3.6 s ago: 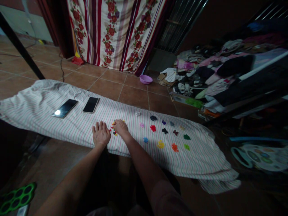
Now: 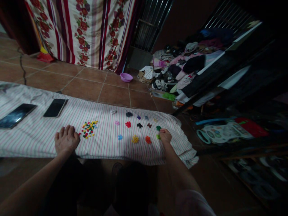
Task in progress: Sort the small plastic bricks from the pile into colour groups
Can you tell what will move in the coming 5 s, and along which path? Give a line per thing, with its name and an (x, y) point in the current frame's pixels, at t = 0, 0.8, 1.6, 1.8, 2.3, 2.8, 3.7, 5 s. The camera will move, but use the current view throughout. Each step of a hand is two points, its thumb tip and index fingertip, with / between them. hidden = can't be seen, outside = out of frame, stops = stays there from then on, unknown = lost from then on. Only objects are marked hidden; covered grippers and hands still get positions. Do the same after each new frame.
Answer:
small dark green plastic brick: hidden hidden hidden hidden hidden hidden (91, 128) (117, 127)
right hand: (161, 133)/(159, 131) (159, 135)/(156, 130) (148, 131)/(145, 130) (141, 131)/(138, 130) (118, 131)/(115, 130) (98, 131)/(95, 130) (92, 130)/(90, 130) (118, 129)/(116, 129)

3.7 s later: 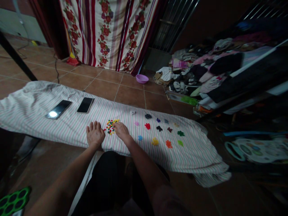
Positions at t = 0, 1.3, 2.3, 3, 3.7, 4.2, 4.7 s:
small dark green plastic brick: (114, 126) (137, 128) (164, 133) (180, 136) (181, 136) hidden hidden
right hand: (115, 128)/(113, 128) (138, 130)/(136, 130) (166, 136)/(163, 133) (184, 138)/(180, 136) (183, 138)/(180, 135) (181, 141)/(178, 135) (171, 133)/(167, 131)

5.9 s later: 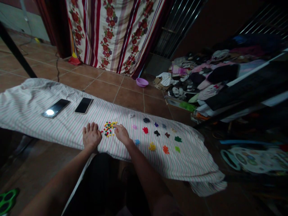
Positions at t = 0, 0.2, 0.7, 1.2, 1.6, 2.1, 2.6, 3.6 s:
small dark green plastic brick: hidden hidden (113, 127) (113, 127) (115, 128) (124, 128) (142, 132) (177, 141)
right hand: (116, 130)/(113, 126) (115, 129)/(113, 126) (115, 129)/(113, 127) (115, 129)/(113, 128) (117, 130)/(114, 128) (125, 130)/(123, 129) (144, 134)/(140, 131) (177, 142)/(177, 140)

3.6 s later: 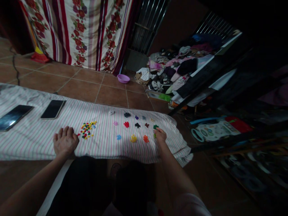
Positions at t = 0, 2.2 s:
right hand: (155, 129)/(155, 128) (149, 128)/(148, 125)

